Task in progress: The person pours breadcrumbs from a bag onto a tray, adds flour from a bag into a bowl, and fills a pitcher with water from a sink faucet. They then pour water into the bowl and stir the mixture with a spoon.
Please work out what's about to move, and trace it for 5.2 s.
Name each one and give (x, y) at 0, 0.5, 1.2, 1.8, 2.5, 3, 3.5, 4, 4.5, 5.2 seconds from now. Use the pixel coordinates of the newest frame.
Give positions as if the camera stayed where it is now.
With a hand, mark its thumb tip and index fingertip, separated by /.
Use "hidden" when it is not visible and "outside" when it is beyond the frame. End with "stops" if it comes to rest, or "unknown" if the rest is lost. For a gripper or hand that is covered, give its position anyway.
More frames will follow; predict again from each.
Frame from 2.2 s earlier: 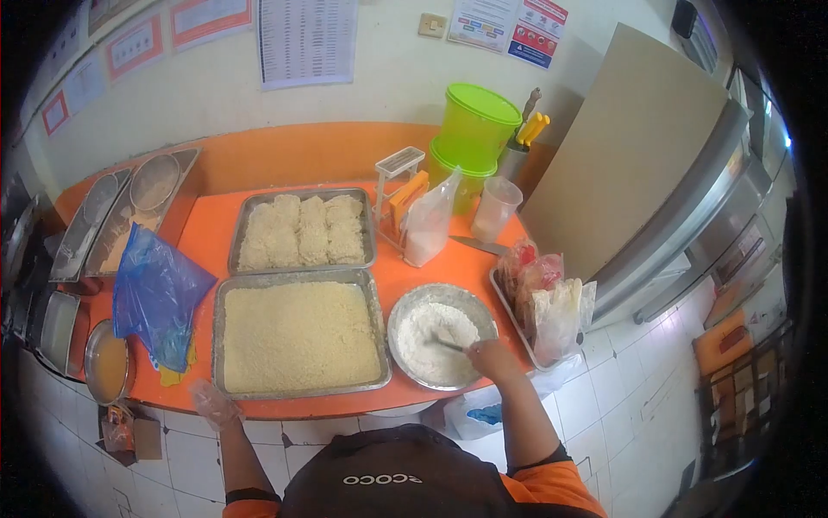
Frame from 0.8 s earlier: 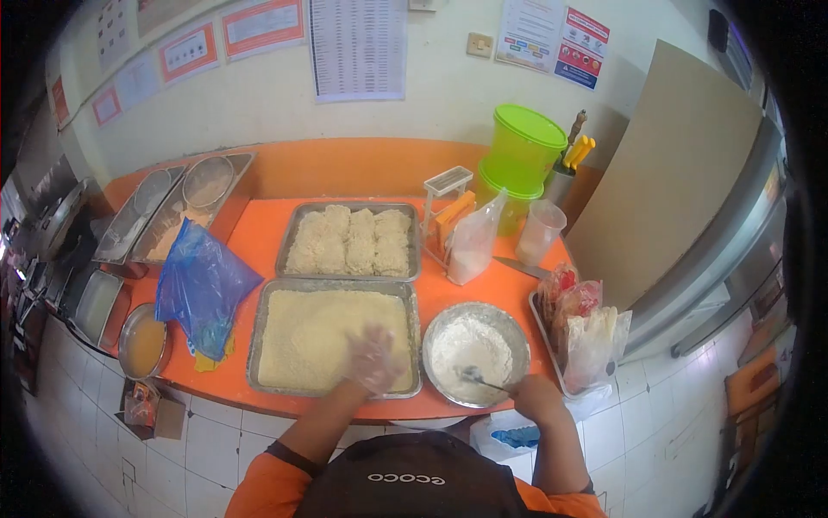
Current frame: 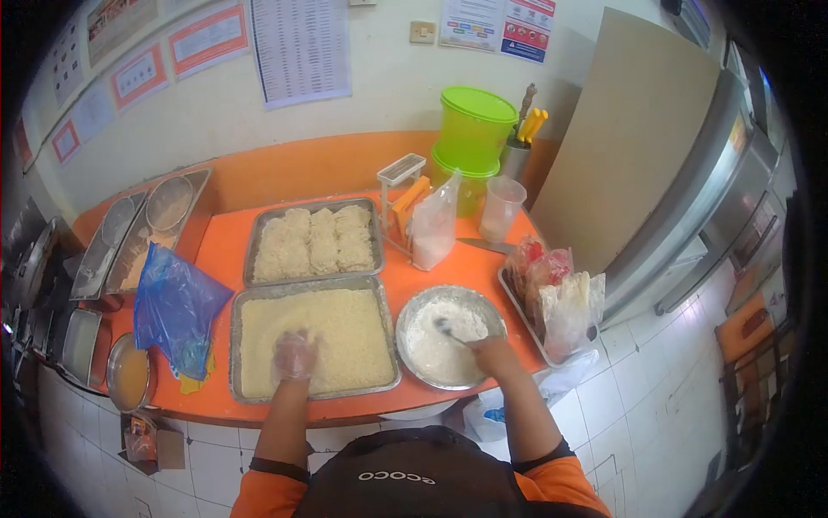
metal spoon: (454, 337) (462, 332) (450, 344) (463, 330) (446, 362) (447, 341) (469, 353) (449, 341) (474, 340) (474, 342)
right hand: (485, 355)/(481, 354) (491, 345)/(486, 344) (476, 352)/(468, 352) (485, 349)/(481, 346) (481, 369)/(469, 362) (472, 355)/(465, 351) (483, 353)/(475, 349) (478, 348)/(472, 345) (486, 343)/(481, 341) (501, 354)/(497, 354)

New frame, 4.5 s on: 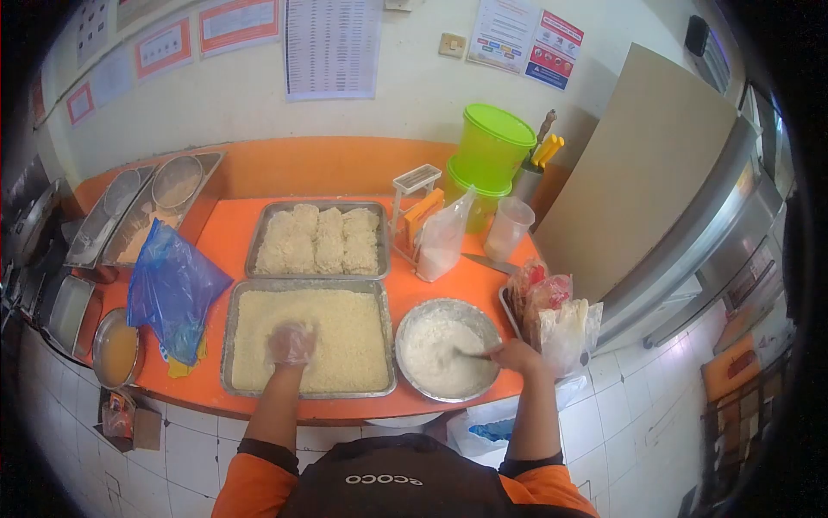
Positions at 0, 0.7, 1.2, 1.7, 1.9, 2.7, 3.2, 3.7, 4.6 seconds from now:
metal spoon: (471, 355) (472, 357) (455, 388) (471, 353) (465, 374) (482, 376) (447, 356) (466, 346) (435, 372)
right hand: (483, 359)/(477, 356) (498, 371)/(494, 371) (479, 396)/(474, 389) (485, 370)/(476, 363) (483, 372)/(478, 369) (506, 377)/(493, 375) (475, 376)/(462, 364) (487, 366)/(483, 363) (469, 380)/(470, 381)

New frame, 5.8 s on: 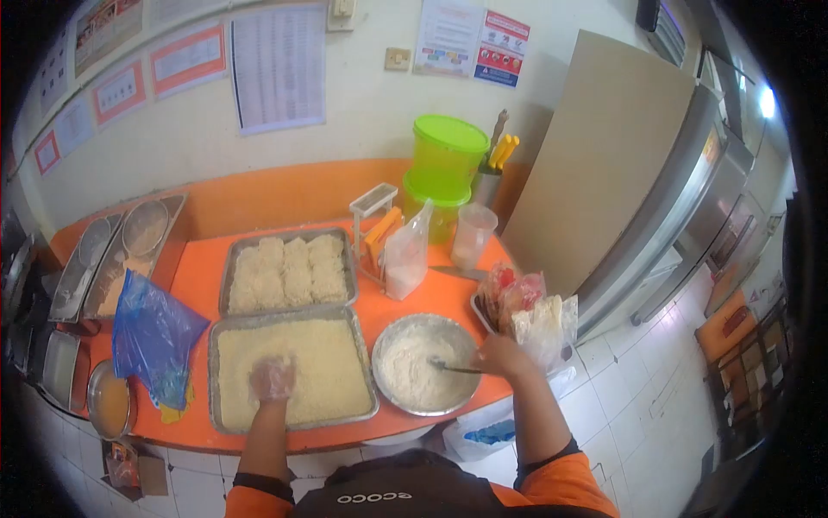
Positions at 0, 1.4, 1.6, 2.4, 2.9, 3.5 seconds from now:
metal spoon: (457, 369) (477, 372) (477, 372) hidden hidden hidden
clear plastic pitcher: (472, 236) (636, 432) (668, 454) (649, 487) (657, 470) (694, 407)
left hand: (292, 358)/(279, 368) (281, 344)/(273, 331) (301, 359)/(293, 341) (585, 400)/(575, 396) (672, 374)/(667, 372) (672, 337)/(668, 338)
right hand: (478, 354)/(482, 352) (650, 464)/(645, 460) (672, 482)/(669, 481) (643, 491)/(643, 491) (655, 474)/(656, 472) (696, 404)/(693, 410)

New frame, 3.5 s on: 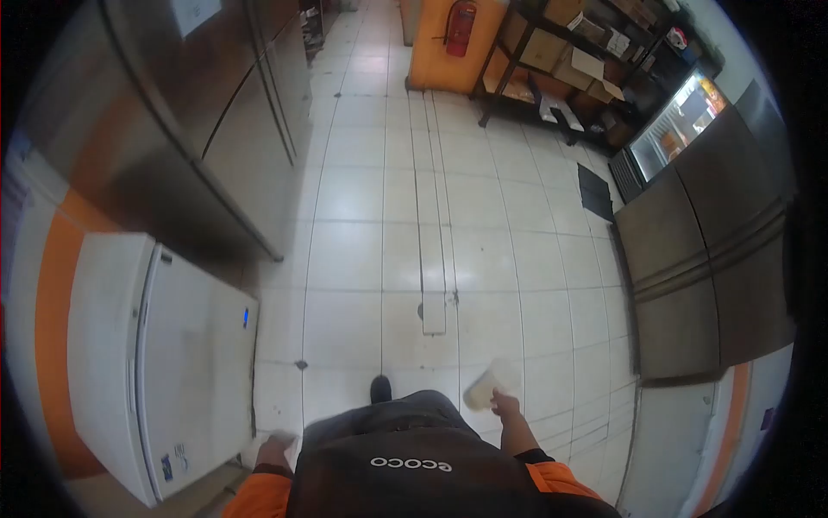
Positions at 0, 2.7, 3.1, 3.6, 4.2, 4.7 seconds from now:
clear plastic pitcher: (492, 387) (404, 18) outside outside outside outside
left hand: (289, 425)/(287, 425) (342, 9)/(339, 13) unknown
right hand: (490, 392)/(492, 398) (404, 19)/(403, 22) unknown

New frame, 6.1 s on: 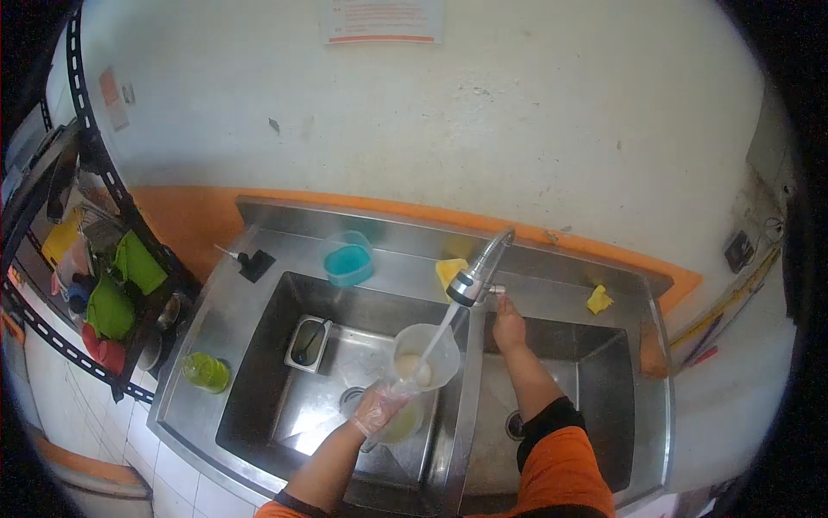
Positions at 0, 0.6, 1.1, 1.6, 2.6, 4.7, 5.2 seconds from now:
clear plastic pitcher: (423, 360) (417, 367) (414, 381) (325, 438) outside hidden (42, 375)
left hand: (411, 396)/(401, 383) (406, 400)/(398, 390) (400, 416)/(392, 400) (315, 481)/(309, 459) outside unknown
right hand: (500, 309)/(504, 294) (505, 314)/(504, 293) (510, 292)/(506, 288) (498, 317)/(512, 300) (170, 498)/(172, 493) unknown

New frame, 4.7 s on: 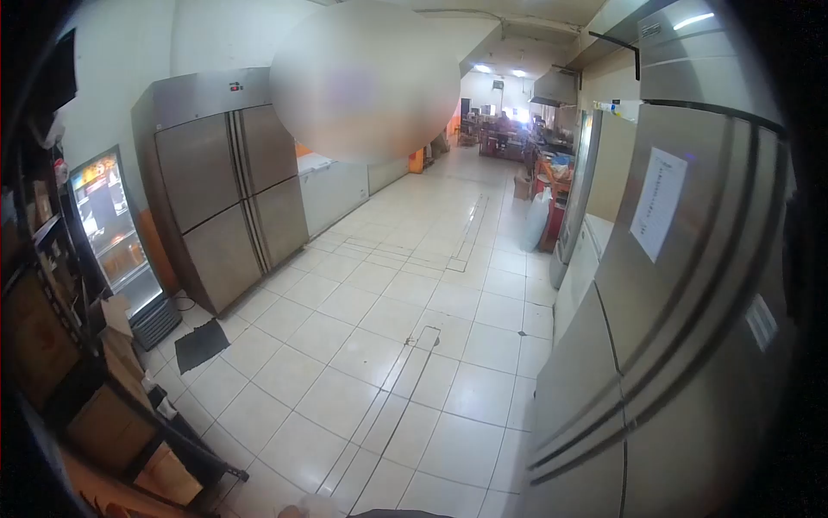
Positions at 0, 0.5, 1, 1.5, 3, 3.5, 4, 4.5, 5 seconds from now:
clear plastic pitcher: hidden (386, 373) (397, 318) (444, 238) hidden (503, 154) (531, 147) (549, 150) (556, 157)

